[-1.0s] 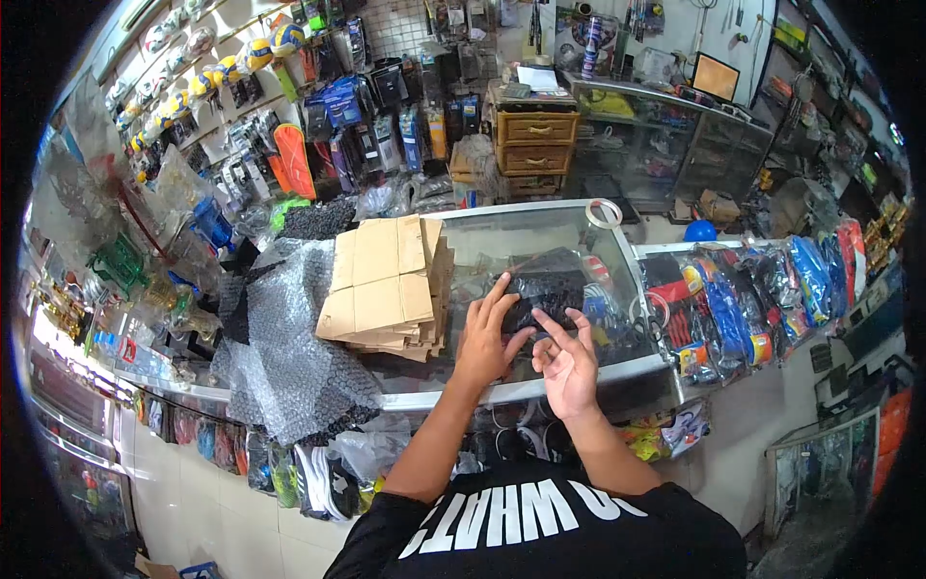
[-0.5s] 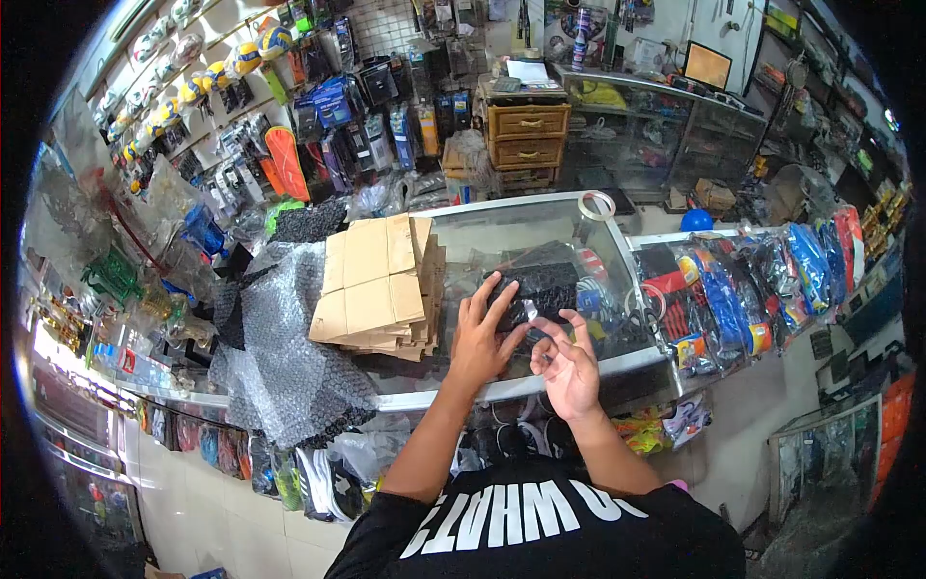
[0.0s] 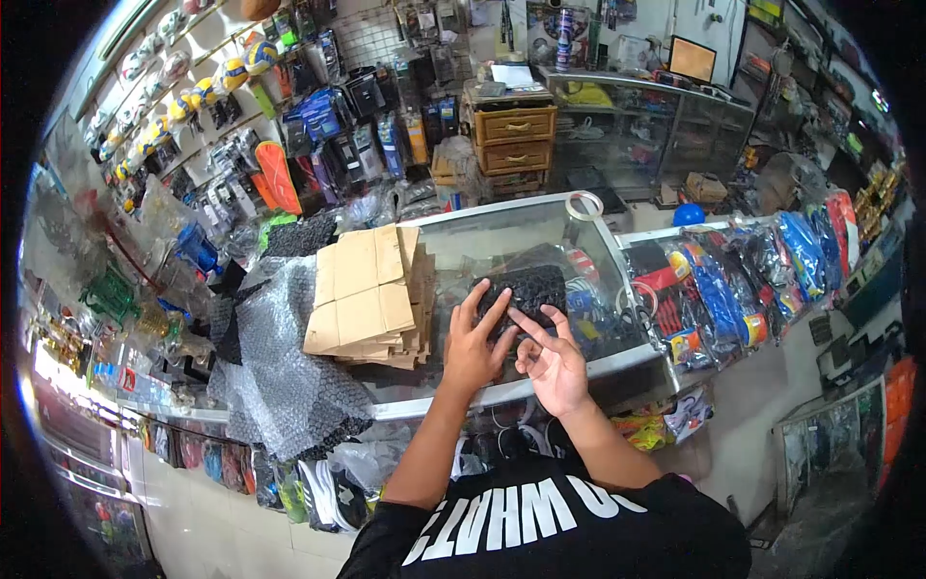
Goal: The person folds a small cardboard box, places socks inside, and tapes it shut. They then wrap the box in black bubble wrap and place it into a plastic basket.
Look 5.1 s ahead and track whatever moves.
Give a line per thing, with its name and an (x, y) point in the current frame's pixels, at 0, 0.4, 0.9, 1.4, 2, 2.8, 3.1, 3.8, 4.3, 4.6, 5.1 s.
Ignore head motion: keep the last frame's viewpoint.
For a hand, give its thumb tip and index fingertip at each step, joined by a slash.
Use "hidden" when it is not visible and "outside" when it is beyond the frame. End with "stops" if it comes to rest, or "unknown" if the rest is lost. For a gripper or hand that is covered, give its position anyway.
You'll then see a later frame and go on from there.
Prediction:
box wrapped in black bubble wrap: (524, 298) (528, 299) (524, 298) (526, 299) (535, 301) (653, 461) (698, 523) (670, 578) (657, 565) stops
left hand: (513, 333)/(509, 293) (513, 300)/(508, 290) (515, 318)/(488, 275) (521, 319)/(486, 272) (528, 322)/(495, 268) (638, 476)/(650, 421) (685, 531)/(708, 487) (675, 560)/(683, 545) (659, 547)/(655, 549) (657, 550)/(653, 548) (649, 561)/(654, 551)
right hand: (548, 335)/(543, 307) (547, 337)/(542, 323) (532, 311)/(562, 263) (536, 315)/(563, 269) (549, 310)/(574, 271) (659, 485)/(685, 461) (692, 549)/(714, 531) outside outside outside outside

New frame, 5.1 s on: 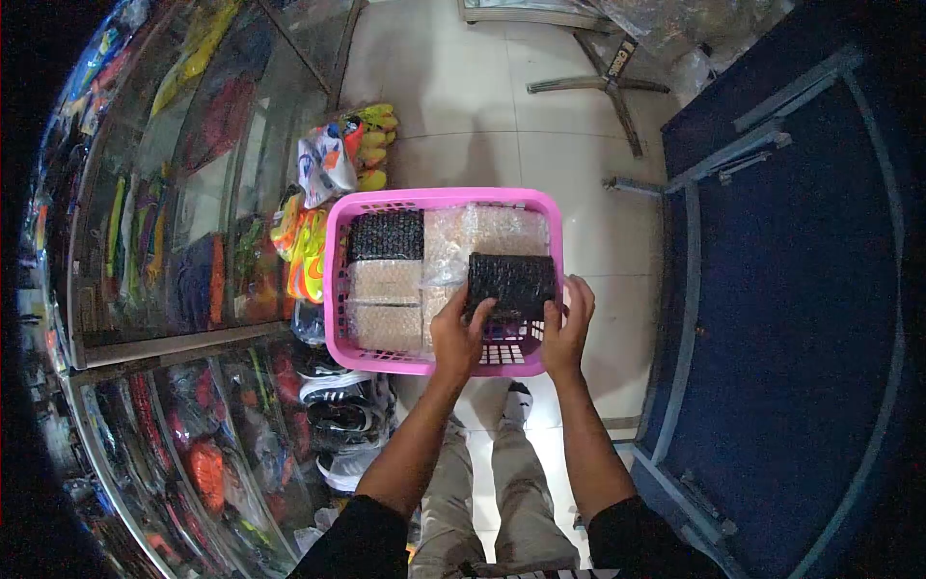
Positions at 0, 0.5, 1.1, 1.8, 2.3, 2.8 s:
box wrapped in black bubble wrap: (511, 285) (504, 287) (505, 286) (503, 287) (485, 284) (481, 284)
left hand: (489, 303)/(474, 284) (488, 308)/(461, 267) (490, 305)/(476, 267) (489, 303)/(464, 248) (481, 306)/(456, 249) (480, 306)/(464, 252)
right hand: (550, 299)/(567, 276) (539, 304)/(545, 281) (524, 316)/(535, 280) (526, 312)/(540, 270) (488, 284)/(477, 242) (481, 288)/(476, 248)

